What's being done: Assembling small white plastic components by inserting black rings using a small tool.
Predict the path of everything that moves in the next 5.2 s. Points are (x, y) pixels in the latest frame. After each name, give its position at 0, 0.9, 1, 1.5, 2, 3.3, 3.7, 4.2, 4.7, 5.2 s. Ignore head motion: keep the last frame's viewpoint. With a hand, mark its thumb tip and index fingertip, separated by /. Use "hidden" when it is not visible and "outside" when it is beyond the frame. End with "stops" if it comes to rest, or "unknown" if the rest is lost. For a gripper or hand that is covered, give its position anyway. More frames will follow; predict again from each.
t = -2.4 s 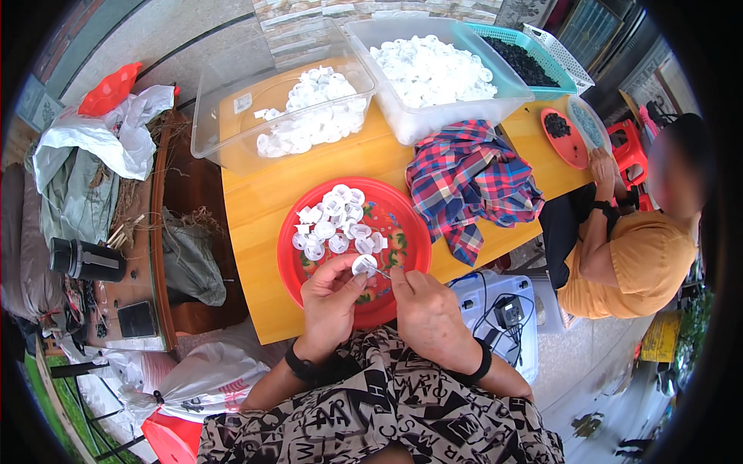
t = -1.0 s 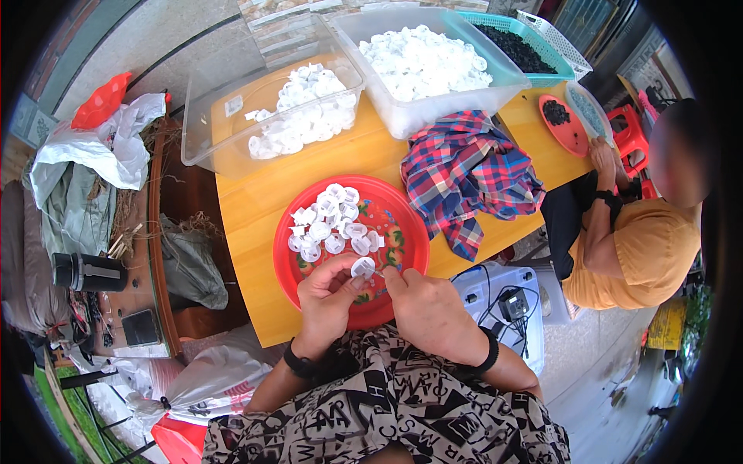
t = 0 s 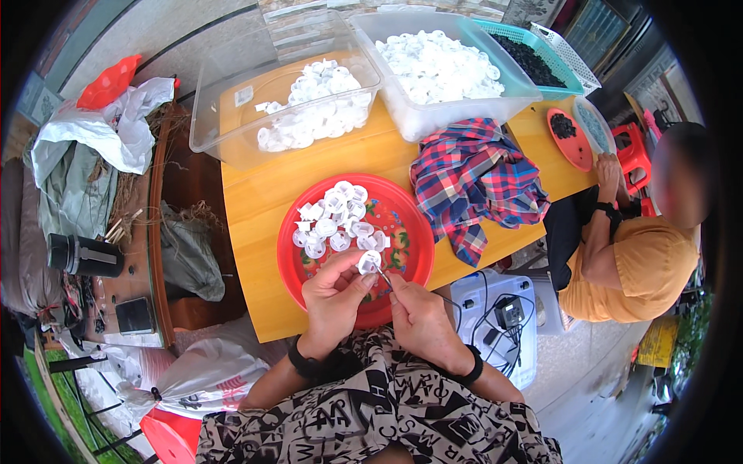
small purple-handled blade tool: (388, 281) (381, 284) (382, 284) (389, 280) (382, 277) (378, 276) (384, 277) (387, 287) (390, 280) (383, 262)
left hand: (370, 277)/(365, 251) (368, 282)/(370, 265) (365, 280)/(367, 261) (361, 277)/(364, 257) (363, 278)/(367, 261) (354, 278)/(359, 261) (353, 272)/(355, 250) (362, 284)/(365, 262) (362, 281)/(366, 260) (348, 265)/(361, 253)
right hand: (394, 299)/(391, 276) (404, 311)/(395, 279) (409, 311)/(399, 278) (411, 311)/(403, 274) (402, 307)/(399, 273) (398, 306)/(400, 293) (405, 303)/(400, 279) (413, 313)/(403, 286) (415, 304)/(405, 277) (375, 271)/(369, 259)

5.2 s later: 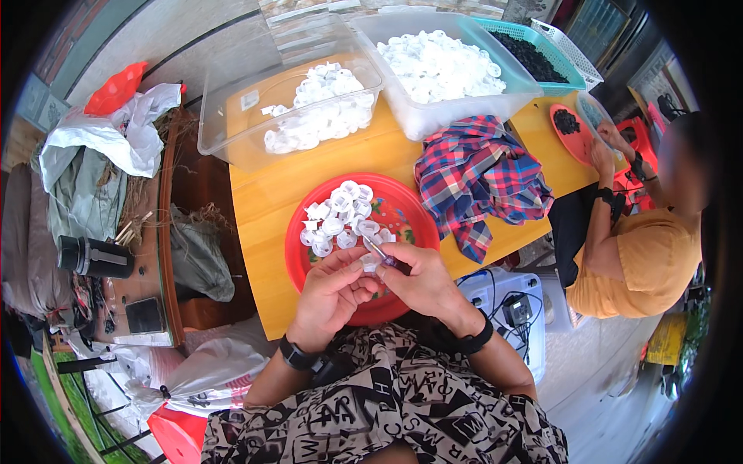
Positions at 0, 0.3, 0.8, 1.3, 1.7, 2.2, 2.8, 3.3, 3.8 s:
small purple-handled blade tool: (388, 259) (404, 172) (405, 225) (401, 271) (395, 273) (394, 286) (406, 291) (401, 277) (396, 290)
round white plastic component: (370, 262) (385, 189) (374, 235) (372, 283) (371, 291) (373, 296) (380, 280) (374, 280) (370, 273)
left hand: (354, 263)/(366, 251) (345, 264)/(350, 249) (369, 268)/(348, 220) (380, 306)/(368, 262) (382, 311)/(370, 271) (383, 316)/(374, 277) (383, 306)/(376, 265) (367, 287)/(372, 261) (365, 285)/(366, 254)
right hand: (380, 268)/(374, 256) (405, 187)/(403, 189) (397, 230)/(385, 229) (391, 279)/(378, 272) (384, 293)/(377, 282) (385, 303)/(381, 293) (392, 299)/(387, 279) (399, 298)/(395, 268) (410, 314)/(404, 276)

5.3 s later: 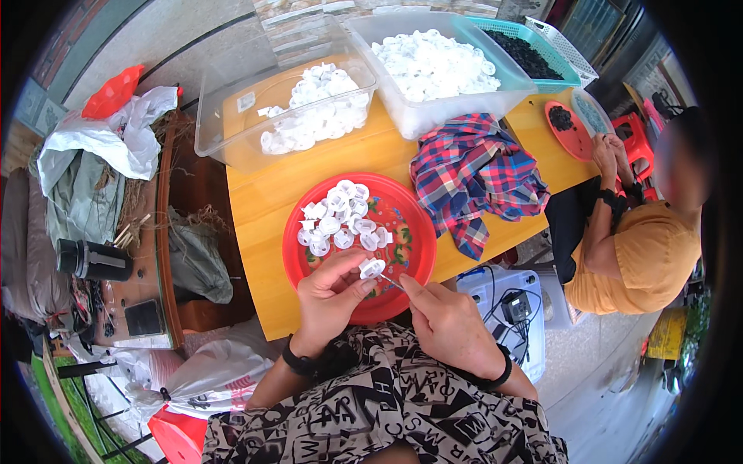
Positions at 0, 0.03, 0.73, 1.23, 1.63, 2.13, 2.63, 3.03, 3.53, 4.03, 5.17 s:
round white plastic component: (371, 268) (373, 268) (373, 267) (381, 273) (382, 278) (379, 277) (380, 280) (378, 279) (372, 273) stops
left hand: (369, 283)/(365, 254) (370, 284)/(366, 254) (371, 282)/(368, 256) (378, 288)/(376, 259) (376, 292)/(377, 263) (377, 291)/(376, 263) (371, 291)/(377, 266) (371, 291)/(377, 267) (371, 286)/(371, 263) stops
right hand: (417, 309)/(409, 276) (417, 310)/(408, 277) (408, 312)/(399, 276) (423, 307)/(410, 278) (424, 309)/(408, 279) (422, 303)/(403, 278) (424, 307)/(408, 281) (426, 308)/(408, 280) (420, 300)/(400, 273) (406, 287)/(388, 271) (413, 314)/(401, 280)

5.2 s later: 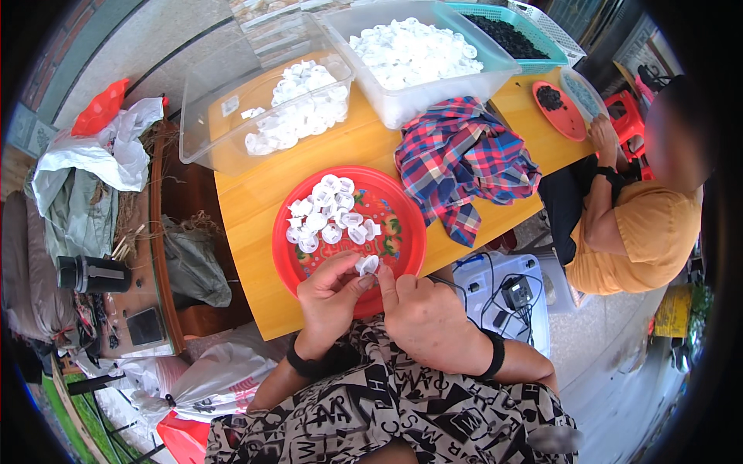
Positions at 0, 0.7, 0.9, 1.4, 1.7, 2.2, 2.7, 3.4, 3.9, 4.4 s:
small purple-handled blade tool: (376, 275) (400, 255) (406, 251) (410, 172) (439, 144) (408, 264) (377, 256) (382, 265) (393, 267) (385, 253)
round white plastic component: (367, 266) (367, 262) (362, 258) (389, 183) hidden hidden hidden hidden hidden hidden
round white plastic component: (331, 233) (331, 233) (331, 233) (331, 233) (331, 233) (342, 246) (364, 278) (360, 279) (377, 280) (374, 266)
left hand: (366, 279)/(360, 254) (363, 275)/(358, 245) (358, 273)/(357, 245) (345, 267)/(335, 237) (323, 255)/(319, 239) (338, 254)/(342, 240) (348, 279)/(352, 259) (352, 296)/(346, 269) (370, 292)/(377, 266) (369, 275)/(372, 251)
right hand: (406, 305)/(392, 272) (420, 279)/(410, 254) (398, 266)/(398, 253) (406, 187)/(407, 195) (432, 152)/(422, 146) (398, 273)/(398, 269) (367, 278)/(366, 277) (369, 288)/(370, 275) (392, 274)/(385, 266) (388, 263)/(383, 251)

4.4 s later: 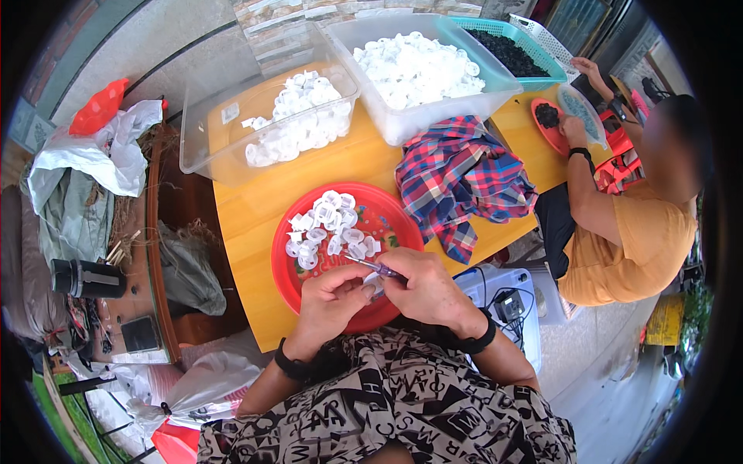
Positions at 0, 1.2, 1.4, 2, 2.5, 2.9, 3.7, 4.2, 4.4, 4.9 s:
round white plastic component: (374, 283) (356, 275) (357, 277) (359, 274) (358, 270) (358, 272) (361, 273) (364, 277) (357, 269) (360, 266)
left hand: (368, 291)/(371, 268) (355, 287)/(352, 260) (356, 288)/(353, 261) (357, 286)/(354, 263) (357, 282)/(354, 259) (357, 282)/(354, 259) (360, 284)/(358, 262) (366, 287)/(365, 268) (360, 283)/(358, 263) (362, 281)/(357, 258)
right hand: (387, 280)/(383, 269) (397, 297)/(380, 270) (395, 296)/(380, 272) (394, 293)/(374, 261) (399, 291)/(382, 264) (404, 302)/(393, 277) (405, 303)/(392, 276) (404, 308)/(395, 286) (401, 302)/(391, 277) (391, 304)/(382, 278)

